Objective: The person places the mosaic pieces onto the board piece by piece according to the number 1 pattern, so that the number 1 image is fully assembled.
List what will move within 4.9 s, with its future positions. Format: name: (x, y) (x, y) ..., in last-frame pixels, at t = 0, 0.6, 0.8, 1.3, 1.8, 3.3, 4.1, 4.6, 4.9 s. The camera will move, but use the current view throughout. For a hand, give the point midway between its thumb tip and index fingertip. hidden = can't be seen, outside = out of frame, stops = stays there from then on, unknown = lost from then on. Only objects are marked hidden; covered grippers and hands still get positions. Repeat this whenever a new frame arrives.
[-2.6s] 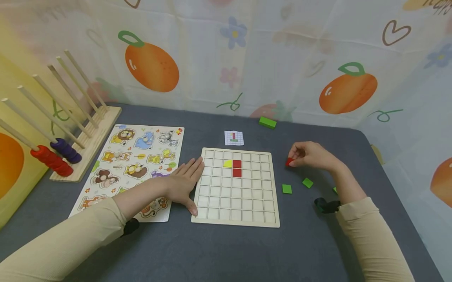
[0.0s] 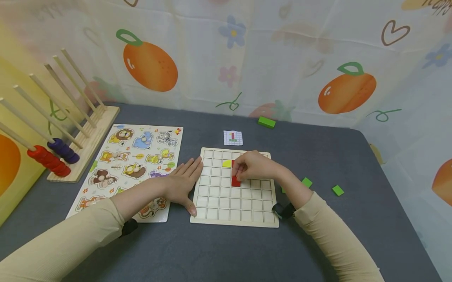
green square mosaic tile: (286, 189) (286, 189) (286, 189) (286, 189) (286, 189) (286, 189) (282, 184) (281, 179) (280, 178)
right hand: (232, 177) (233, 178) (233, 178) (232, 177) (250, 168) (282, 187) (278, 184) (277, 179) (276, 178)

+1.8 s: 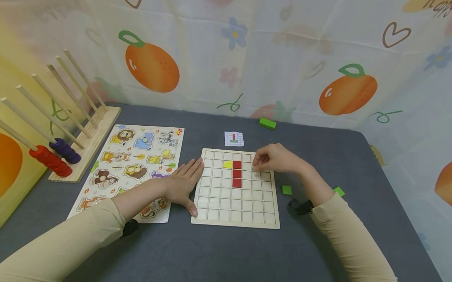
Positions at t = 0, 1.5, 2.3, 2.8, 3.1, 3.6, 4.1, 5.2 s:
green square mosaic tile: (287, 190) (287, 190) (283, 185) (282, 180) (281, 179) (270, 179) (256, 181) (227, 183)
right hand: (251, 169) (283, 188) (279, 185) (278, 180) (277, 179) (266, 179) (253, 179) (223, 181)

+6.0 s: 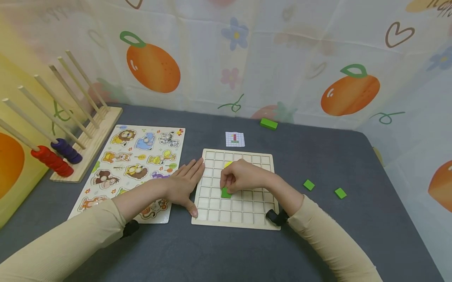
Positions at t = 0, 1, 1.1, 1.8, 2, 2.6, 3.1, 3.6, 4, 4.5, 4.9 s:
green square mosaic tile: (309, 185) (309, 185) (309, 185) (309, 185) (309, 185) (309, 185) (309, 185) (309, 185) (306, 183) (302, 179) (296, 176)
right hand: (222, 189) (227, 181) (232, 176) (264, 165) (272, 164) (298, 175) (305, 183) (304, 185) (302, 183) (297, 179) (292, 175)

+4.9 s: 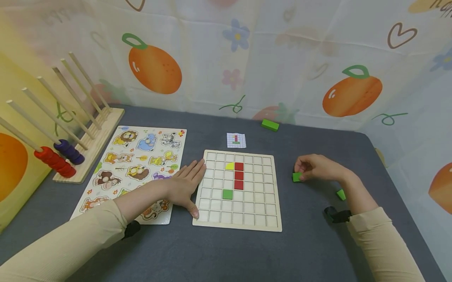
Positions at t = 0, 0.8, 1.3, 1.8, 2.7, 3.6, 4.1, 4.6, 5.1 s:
green square mosaic tile: (297, 177) (276, 176) (263, 176) (250, 175) (239, 192) stops
right hand: (293, 176) (272, 175) (258, 175) (246, 175) (235, 188) (234, 190) (237, 182) (252, 170) (280, 166)

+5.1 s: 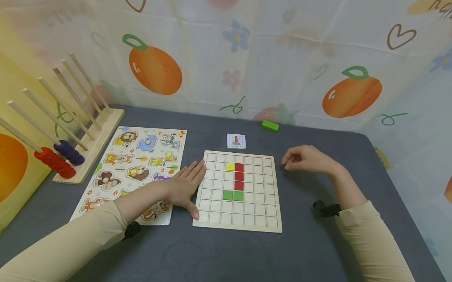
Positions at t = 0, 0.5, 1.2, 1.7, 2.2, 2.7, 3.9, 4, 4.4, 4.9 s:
green square mosaic tile: (343, 195) (343, 195) (343, 195) (343, 195) (343, 195) (344, 196) (326, 184) (321, 184) (305, 180) (281, 181)
right hand: (280, 167) (306, 164) (335, 182) (340, 192) (339, 196) (340, 196) (319, 183) (314, 182) (297, 180) (274, 181)

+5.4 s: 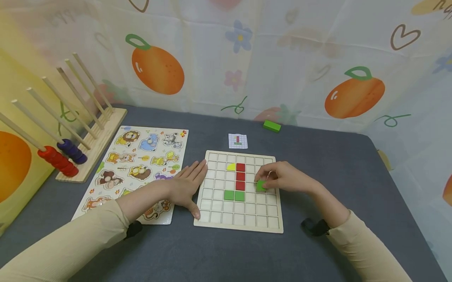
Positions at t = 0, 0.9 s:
green square mosaic tile: (261, 186) (250, 196)
right hand: (254, 184) (245, 194)

